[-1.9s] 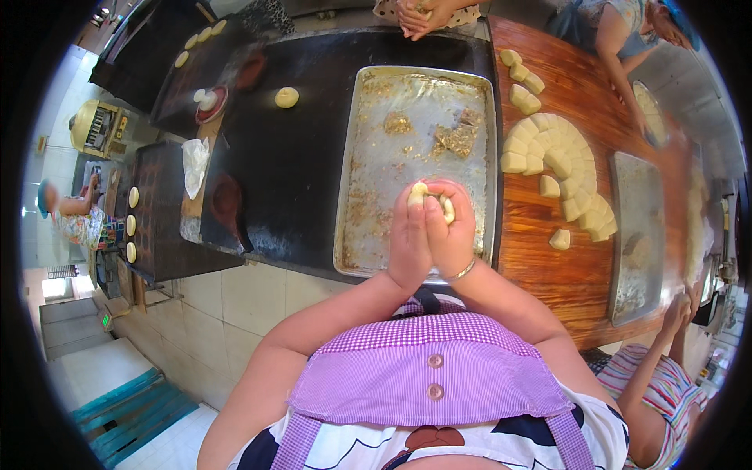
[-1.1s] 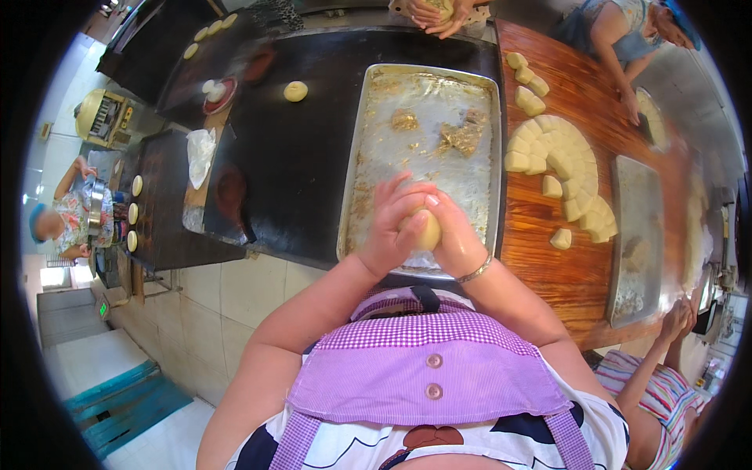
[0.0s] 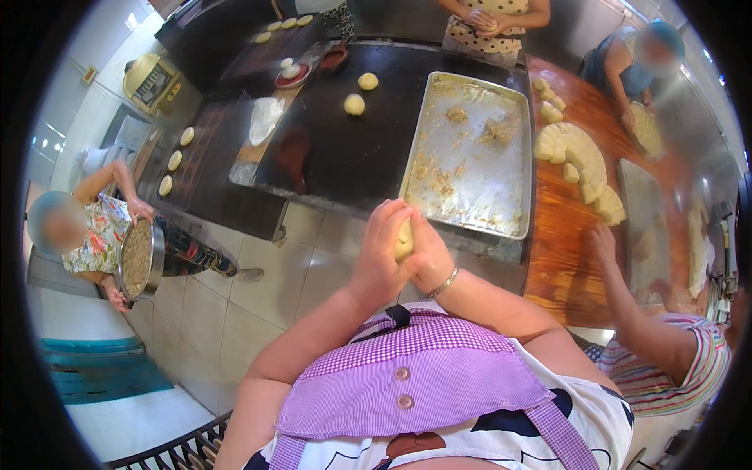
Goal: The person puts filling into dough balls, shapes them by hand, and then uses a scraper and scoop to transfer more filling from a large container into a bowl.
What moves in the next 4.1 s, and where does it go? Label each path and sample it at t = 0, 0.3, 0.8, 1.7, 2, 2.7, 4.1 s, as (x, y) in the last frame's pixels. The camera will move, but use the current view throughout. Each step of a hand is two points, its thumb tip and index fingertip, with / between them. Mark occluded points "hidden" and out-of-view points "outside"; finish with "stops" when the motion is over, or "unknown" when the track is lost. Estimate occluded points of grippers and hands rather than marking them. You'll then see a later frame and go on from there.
filled dough ball: (402, 239) (386, 295) (452, 326) (517, 358) (514, 363) (480, 337) (478, 344)
left hand: (410, 236)/(409, 218) (381, 292)/(376, 260) (459, 341)/(464, 306) (533, 352)/(540, 341) (530, 358)/(535, 347) (468, 312)/(485, 312) (476, 330)/(484, 326)
right hand: (415, 211)/(388, 212) (403, 239)/(361, 248) (477, 262)/(417, 268) (533, 292)/(485, 308) (529, 298)/(476, 317) (580, 276)/(541, 268) (504, 301)/(463, 316)

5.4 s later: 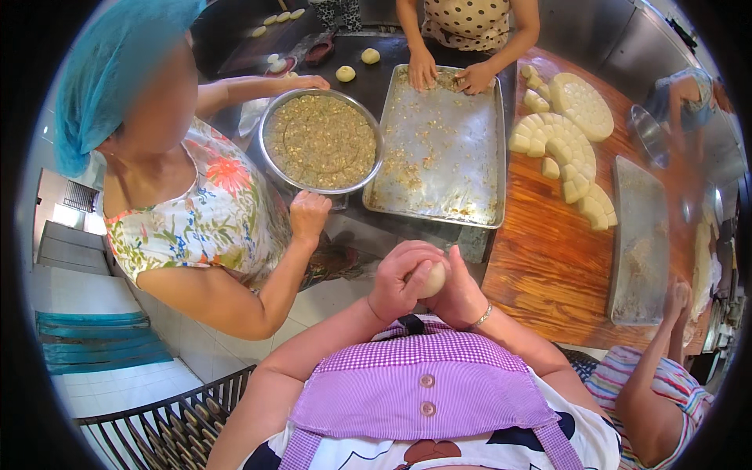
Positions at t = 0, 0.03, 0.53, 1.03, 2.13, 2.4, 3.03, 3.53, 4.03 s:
filled dough ball: (429, 277) (429, 277) (430, 298) (451, 308) (444, 309) (449, 310) (451, 300) (442, 269) (342, 159)
left hand: (432, 266)/(437, 259) (432, 267)/(438, 260) (434, 285)/(442, 281) (470, 305)/(476, 299) (461, 306)/(469, 301) (469, 308)/(475, 291) (466, 292)/(472, 286) (440, 245)/(453, 247) (330, 143)/(335, 143)
right hand: (455, 244)/(414, 254) (455, 243)/(413, 253) (466, 246)/(418, 252) (483, 259)/(438, 258) (469, 266)/(430, 279) (473, 264)/(433, 275) (480, 255)/(437, 257) (464, 234)/(428, 236) (467, 225)/(461, 232)

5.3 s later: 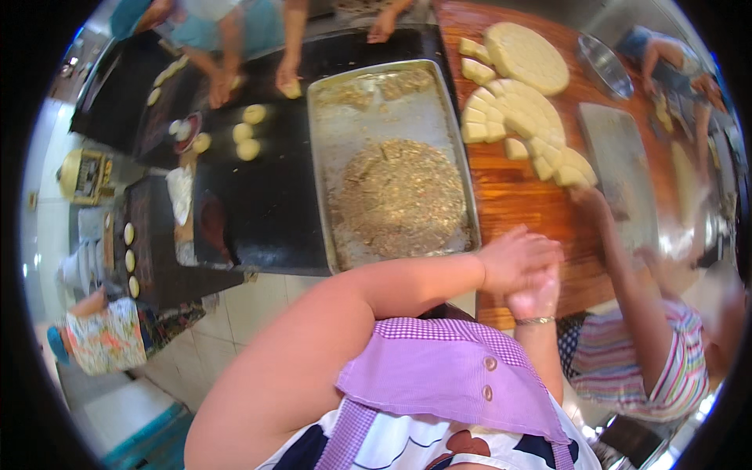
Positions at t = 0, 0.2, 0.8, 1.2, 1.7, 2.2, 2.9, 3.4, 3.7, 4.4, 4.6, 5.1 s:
left hand: (527, 271)/(537, 250) (501, 220)/(498, 189) (291, 356)/(280, 350) (322, 410)/(323, 409) (236, 403)/(234, 399) (277, 433)/(281, 432) (187, 416)/(188, 415) (177, 404)/(179, 403) (171, 394)/(173, 392) (158, 359)/(160, 357) (154, 349)/(155, 347) (136, 302)/(138, 299)
right hand: (554, 249)/(524, 225) (536, 218)/(502, 199) (319, 263)/(310, 275) (276, 350)/(277, 338) (294, 300)/(299, 293) (179, 351)/(182, 346) (195, 349)/(198, 344) (154, 369)/(157, 364) (171, 381)/(173, 379) (169, 363)/(174, 366) (151, 342)/(157, 346) (128, 273)/(132, 277)

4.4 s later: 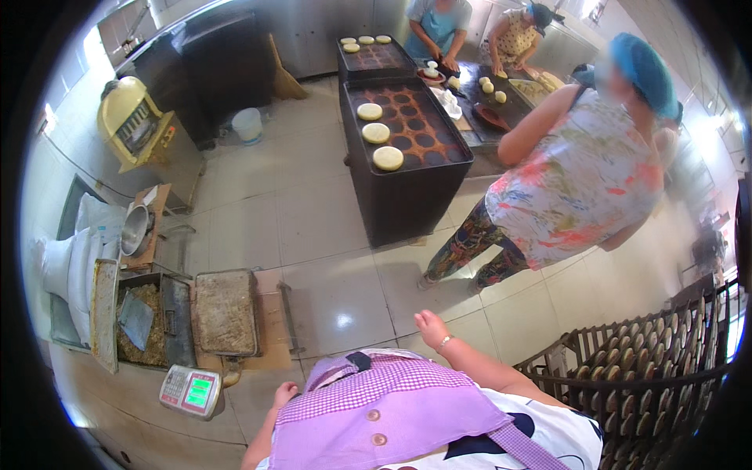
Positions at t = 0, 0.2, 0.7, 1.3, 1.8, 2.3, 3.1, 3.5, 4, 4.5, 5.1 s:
white plastic scraper: (150, 195) (150, 195) (150, 195) (150, 195) (150, 195) (153, 196) (143, 193) (136, 228) (145, 222) (141, 223) (168, 204)
left hand: (290, 388)/(289, 385) (286, 365)/(285, 362) (259, 270)/(259, 268) (226, 244)/(225, 248) (204, 263)/(207, 268) (164, 238)/(165, 251) (167, 239)/(168, 247) (165, 236)/(165, 246) (165, 235)/(167, 243) (163, 230)/(168, 232) (176, 216)/(179, 216)
right hand: (408, 315)/(413, 321) (379, 276)/(385, 285) (331, 168)/(335, 176) (275, 143)/(276, 143) (192, 194)/(195, 194) (174, 192)/(165, 191) (154, 193)/(153, 192) (145, 229)/(144, 226) (154, 221)/(153, 220) (149, 217)/(147, 219) (168, 197)/(165, 202)

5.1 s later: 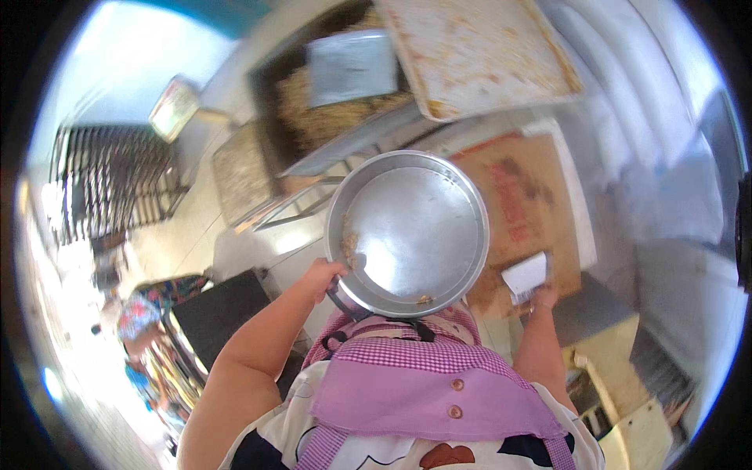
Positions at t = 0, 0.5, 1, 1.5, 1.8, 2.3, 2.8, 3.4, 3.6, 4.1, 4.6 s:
round metal pan with handle: (407, 234) (227, 208) (243, 191) (222, 188) stops
white plastic scraper: (525, 274) (524, 272) (524, 272) (524, 272) (524, 272) (524, 272) (527, 269) (556, 229) (402, 192) (296, 82) (386, 167)
greasy rectangular baking tray: (476, 49) (476, 49) (478, 23) (492, 45) (477, 55) (414, 100) (350, 132) (346, 127) (349, 124) (362, 127) (365, 124)
left hand: (345, 269)/(343, 272) (246, 254)/(248, 256) (257, 230)/(262, 233) (250, 198)/(237, 187) (357, 127)/(356, 111) (311, 172)/(329, 148) (247, 219)/(259, 195) (252, 208)/(253, 198) (263, 204)/(264, 191) (297, 231)/(290, 194) (296, 227)/(293, 200)
right hand: (536, 284)/(543, 275) (492, 167)/(500, 155) (444, 129)/(454, 131) (511, 119)/(502, 123) (488, 138)/(497, 129) (388, 210)/(400, 193) (507, 266)/(518, 281) (551, 228)/(558, 227) (440, 199)/(435, 187) (312, 86)/(317, 77) (406, 166)/(403, 155)

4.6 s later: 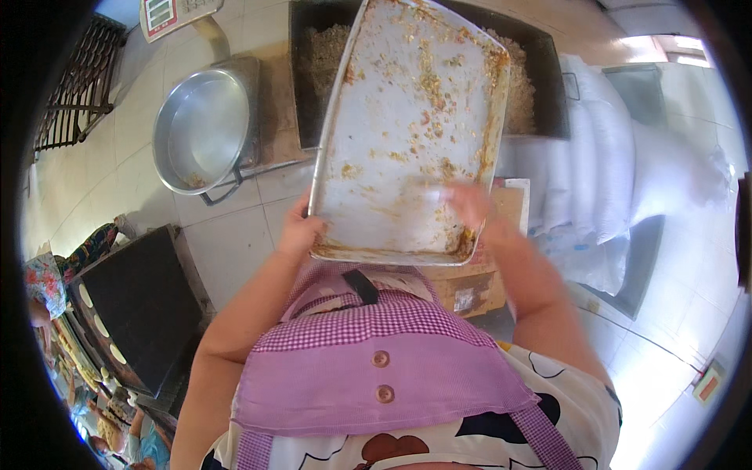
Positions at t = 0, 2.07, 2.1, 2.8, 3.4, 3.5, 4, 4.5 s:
white plastic scraper: (428, 193) (462, 65) (414, 73) hidden hidden hidden hidden hidden
greasy rectangular baking tray: (408, 135) (407, 119) (404, 117) (418, 109) stops
left hand: (322, 222)/(318, 187) (336, 241)/(331, 205) (336, 240)/(331, 204) (343, 236)/(337, 194) (347, 237)/(340, 196) (347, 236)/(340, 197) (347, 242)/(339, 202) (349, 242)/(337, 202)
right hand: (446, 200)/(443, 188) (454, 76)/(462, 62) (438, 84)/(444, 71) (499, 42)/(506, 34) (488, 46)/(496, 42) (505, 48)/(516, 44) (469, 48)/(474, 50) (478, 51)/(484, 48)

